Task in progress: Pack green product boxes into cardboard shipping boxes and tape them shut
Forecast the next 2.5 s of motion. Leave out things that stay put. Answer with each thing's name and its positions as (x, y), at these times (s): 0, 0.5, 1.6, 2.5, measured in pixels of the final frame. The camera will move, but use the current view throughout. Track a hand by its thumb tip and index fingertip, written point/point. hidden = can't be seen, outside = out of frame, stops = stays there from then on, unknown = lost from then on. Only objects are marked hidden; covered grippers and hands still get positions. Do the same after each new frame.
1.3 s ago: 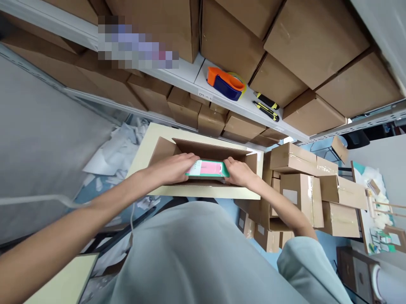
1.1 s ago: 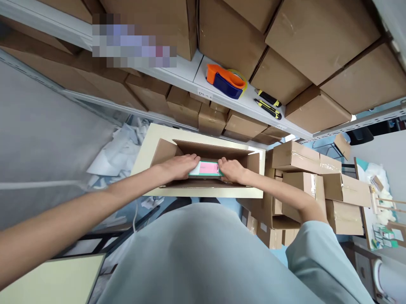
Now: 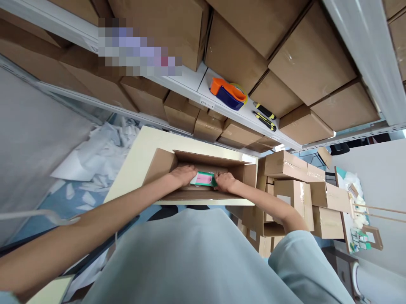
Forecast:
green and pink product box: (204, 179) (186, 175) stops
long cardboard shipping box: (203, 176) (204, 174) (191, 173) (190, 178)
left hand: (193, 183)/(197, 175) (153, 174)/(138, 164) (138, 192)/(135, 174) (177, 177)/(149, 155)
right hand: (215, 189)/(217, 178) (255, 180)/(256, 179) (236, 155)/(237, 157) (233, 166)/(229, 167)

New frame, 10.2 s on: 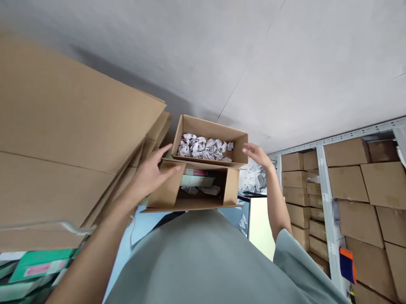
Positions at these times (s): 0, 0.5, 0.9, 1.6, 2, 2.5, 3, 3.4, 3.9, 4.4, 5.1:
crumpled white paper ball: hidden hidden (224, 153) (223, 178) (193, 191) (193, 191) (193, 191) (193, 191) (193, 191) (193, 191) (191, 198)
crumpled white paper ball: hidden hidden hidden hidden hidden hidden hidden (222, 149) (223, 162) (189, 183) (198, 188)
left hand: (180, 164)/(172, 146) (174, 166)/(169, 161) (164, 171)/(151, 155) (161, 179)/(153, 161) (160, 179)/(155, 163) (161, 178)/(151, 164) (170, 188)/(149, 168) (162, 187)/(147, 170) (159, 189)/(155, 172) (159, 188)/(159, 173) (155, 194)/(155, 183)
right hand: (242, 150)/(241, 145) (218, 156)/(222, 151) (222, 158)/(220, 153) (224, 184)/(221, 177) (221, 180)/(215, 173) (225, 151)/(224, 146) (219, 158)/(219, 153) (221, 153)/(220, 150) (229, 169)/(227, 166) (207, 191)/(207, 183) (232, 194)/(230, 190)

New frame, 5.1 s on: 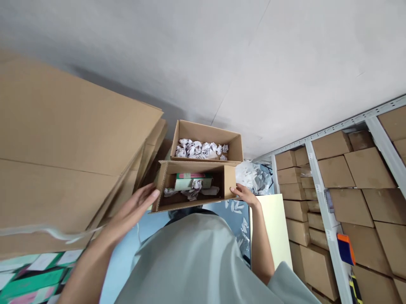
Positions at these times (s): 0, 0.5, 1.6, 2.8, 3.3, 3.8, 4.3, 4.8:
green and pink product box: (192, 181) (207, 193) (293, 251) (293, 244) stops
long cardboard shipping box: (195, 184) (211, 201) (313, 266) (313, 248) (309, 249) (307, 248) (304, 249) (308, 247)
crumpled white paper ball: (192, 194) (206, 208) (294, 258) (296, 245) hidden hidden hidden hidden
crumpled white paper ball: (197, 184) (213, 198) (304, 262) (301, 246) hidden hidden hidden hidden
left hand: (159, 188)/(156, 182) (184, 204)/(177, 192) (305, 244)/(296, 231) (297, 227)/(291, 220) (300, 226)/(304, 219) (299, 229)/(293, 222) (297, 229)/(292, 222) (301, 227)/(301, 224)
right hand: (230, 188)/(228, 187) (241, 217)/(239, 211) (313, 298)/(302, 288) (317, 294)/(309, 287) (307, 278)/(318, 280) (310, 281)/(306, 280) (307, 280)/(304, 281) (315, 275)/(318, 273)

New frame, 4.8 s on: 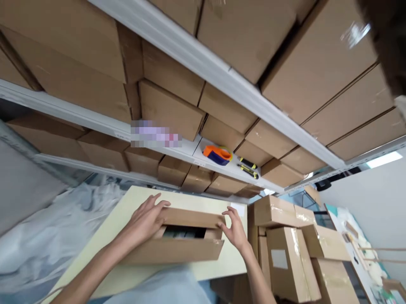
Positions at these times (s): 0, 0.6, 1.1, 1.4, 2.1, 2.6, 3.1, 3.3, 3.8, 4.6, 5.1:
long cardboard shipping box: (181, 236) (172, 239) (172, 239) (172, 239) (172, 239) (172, 239) (172, 239) (172, 239) (172, 239) (163, 241) (165, 241)
orange and blue tape dispenser: (218, 155) (213, 153) (213, 181) (207, 216) (186, 251) (190, 258) (166, 303) (192, 288) (192, 222) (184, 237) (183, 237)
left hand: (166, 215)/(168, 207) (211, 168)/(214, 161) (202, 198)/(203, 192) (194, 232)/(196, 227) (141, 266)/(150, 242) (144, 274)/(149, 281) outside (107, 286)/(107, 293) (117, 238)/(118, 244) (113, 241)/(113, 245) (135, 239)/(134, 244)
right hand: (220, 223)/(221, 216) (215, 162)/(215, 155) (209, 189)/(210, 181) (200, 228)/(203, 214) (183, 272)/(185, 264) (199, 268)/(196, 275) outside outside/(206, 301) (182, 226)/(207, 228) (175, 240)/(199, 238) (174, 240)/(197, 240)

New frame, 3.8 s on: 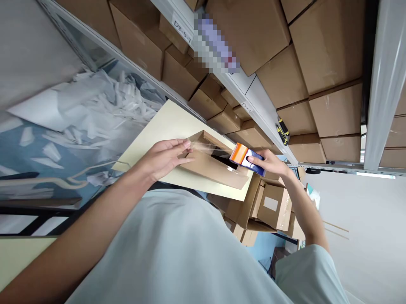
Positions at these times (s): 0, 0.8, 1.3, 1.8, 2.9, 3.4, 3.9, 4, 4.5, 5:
long cardboard shipping box: (214, 160) (208, 161) (207, 161) (209, 163) (204, 162) (197, 158) (205, 161) (210, 161) stops
orange and blue tape dispenser: (247, 159) (229, 165) (227, 165) (226, 167) (264, 186) (254, 182) (251, 183) (254, 184) (269, 151) (264, 103)
left hand: (194, 144)/(187, 149) (182, 144)/(176, 147) (188, 149)/(183, 152) (186, 150)/(186, 143) (192, 148)/(185, 156) (191, 147)/(184, 151) (202, 151)/(190, 135) (212, 153)/(204, 138) (261, 166)/(270, 161) (259, 130)/(266, 122)
right hand: (246, 159)/(253, 167) (225, 164)/(236, 170) (223, 164)/(234, 171) (222, 166)/(234, 172) (263, 185)/(267, 190) (250, 182)/(256, 185) (245, 183)/(249, 186) (249, 182)/(252, 186) (268, 161)/(269, 155) (264, 111)/(265, 108)

